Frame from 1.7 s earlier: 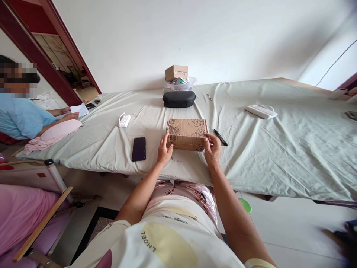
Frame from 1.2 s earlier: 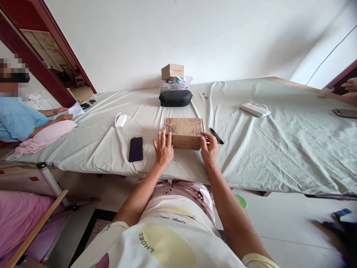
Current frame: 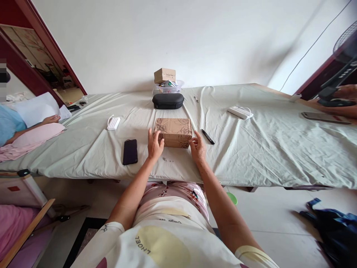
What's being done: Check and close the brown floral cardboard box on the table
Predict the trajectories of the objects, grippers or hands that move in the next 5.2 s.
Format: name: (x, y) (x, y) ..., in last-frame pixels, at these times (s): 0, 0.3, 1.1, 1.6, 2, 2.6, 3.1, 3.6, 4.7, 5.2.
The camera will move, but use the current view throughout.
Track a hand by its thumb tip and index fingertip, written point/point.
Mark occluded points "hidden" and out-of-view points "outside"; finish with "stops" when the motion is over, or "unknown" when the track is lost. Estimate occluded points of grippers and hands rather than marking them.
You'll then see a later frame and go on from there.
left hand: (161, 139)/(159, 131) (161, 142)/(155, 136) (159, 137)/(159, 132) (171, 136)/(174, 127) (168, 139)/(171, 128) (163, 144)/(158, 129) (167, 143)/(159, 131) (169, 143)/(169, 134) (164, 144)/(161, 132) (162, 140)/(152, 131)
right hand: (190, 139)/(192, 132) (188, 145)/(188, 144) (201, 137)/(199, 139) (184, 137)/(182, 128) (189, 139)/(189, 128) (188, 146)/(194, 131) (189, 143)/(195, 132) (180, 145)/(179, 136) (186, 147)/(192, 132) (190, 143)/(199, 132)

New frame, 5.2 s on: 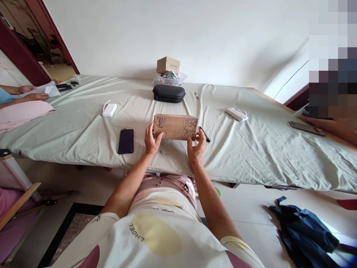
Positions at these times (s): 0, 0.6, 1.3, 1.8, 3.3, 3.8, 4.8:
brown floral cardboard box: (175, 127) (176, 124) (176, 123) (176, 123) (171, 123) (170, 122) (167, 122)
left hand: (161, 133)/(152, 122) (161, 132)/(160, 125) (169, 123)/(162, 119) (160, 131)/(155, 119) (161, 135)/(153, 124) (173, 137)/(166, 124) (167, 134)/(161, 125)
right hand: (189, 138)/(199, 128) (193, 136)/(192, 132) (185, 125)/(190, 124) (192, 131)/(194, 124) (180, 141)/(182, 140) (175, 139)/(176, 131) (180, 139)/(180, 134)

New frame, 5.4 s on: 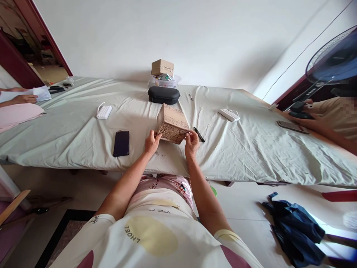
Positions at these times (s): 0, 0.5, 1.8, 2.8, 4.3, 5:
left hand: (160, 133)/(157, 134) (164, 136)/(158, 135) (159, 140)/(153, 126) (157, 133)/(160, 129) (159, 132)/(158, 127) (158, 133)/(156, 125)
right hand: (188, 133)/(187, 129) (174, 138)/(185, 128) (173, 139)/(174, 131) (189, 133)/(189, 128) (188, 134)/(189, 131) (197, 135)/(198, 130)

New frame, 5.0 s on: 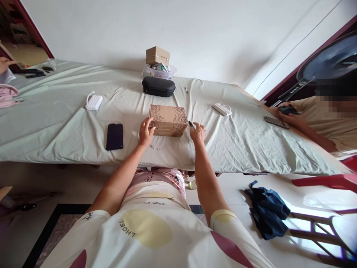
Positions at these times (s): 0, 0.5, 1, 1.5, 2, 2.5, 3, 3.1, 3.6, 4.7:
black marker pen: (193, 126) (203, 122) (156, 136) (157, 130) (193, 122) (191, 130) stops
black smartphone: (115, 136) (115, 136) (115, 136) (115, 136) (115, 136) (115, 136) (115, 136) (115, 136) (115, 134) (126, 138)
left hand: (153, 126)/(151, 118) (157, 132)/(152, 121) (155, 133)/(152, 122) (156, 134)/(152, 122) (155, 134)/(150, 121) (149, 137)/(142, 125) (125, 141)/(125, 150) (120, 138)/(116, 143) (124, 142)/(108, 136) (136, 155)/(112, 145)
right hand: (192, 129)/(193, 124) (201, 130)/(202, 124) (165, 141)/(159, 137) (171, 137)/(165, 134) (197, 129)/(193, 126) (192, 130)/(191, 129) (199, 127)/(194, 132) (202, 127)/(196, 131) (203, 126)/(199, 130) (135, 133)/(119, 139)

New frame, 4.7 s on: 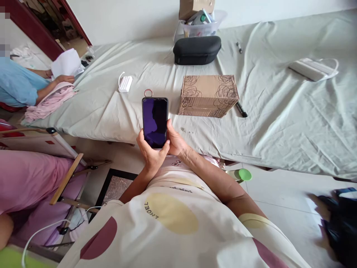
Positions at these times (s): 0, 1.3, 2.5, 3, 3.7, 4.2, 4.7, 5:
right hand: (165, 116)/(148, 123) (168, 121)/(156, 125) (161, 137)/(160, 126) (158, 135)/(160, 126) (160, 137)/(160, 126) (162, 132)/(162, 125) (168, 119)/(167, 116) (165, 117)/(170, 119)

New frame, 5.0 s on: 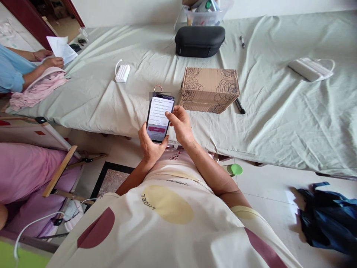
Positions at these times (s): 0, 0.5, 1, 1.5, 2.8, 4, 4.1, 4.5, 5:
black smartphone: (160, 118) (159, 118) (155, 116) (158, 118) (158, 118) (152, 110) (150, 107) (146, 99) (144, 97)
left hand: (168, 134)/(145, 122) (167, 134)/(144, 122) (165, 132)/(142, 120) (166, 132)/(144, 122) (166, 133)/(144, 121) (159, 126)/(139, 113) (157, 123)/(137, 110) (152, 117)/(133, 103) (149, 114)/(134, 99)
right hand: (165, 109)/(169, 112) (168, 113)/(168, 112) (164, 121)/(165, 118) (162, 120)/(167, 122) (164, 124)/(167, 121) (169, 122)/(170, 116) (174, 119)/(175, 115) (233, 106)/(239, 102) (252, 112)/(260, 103)

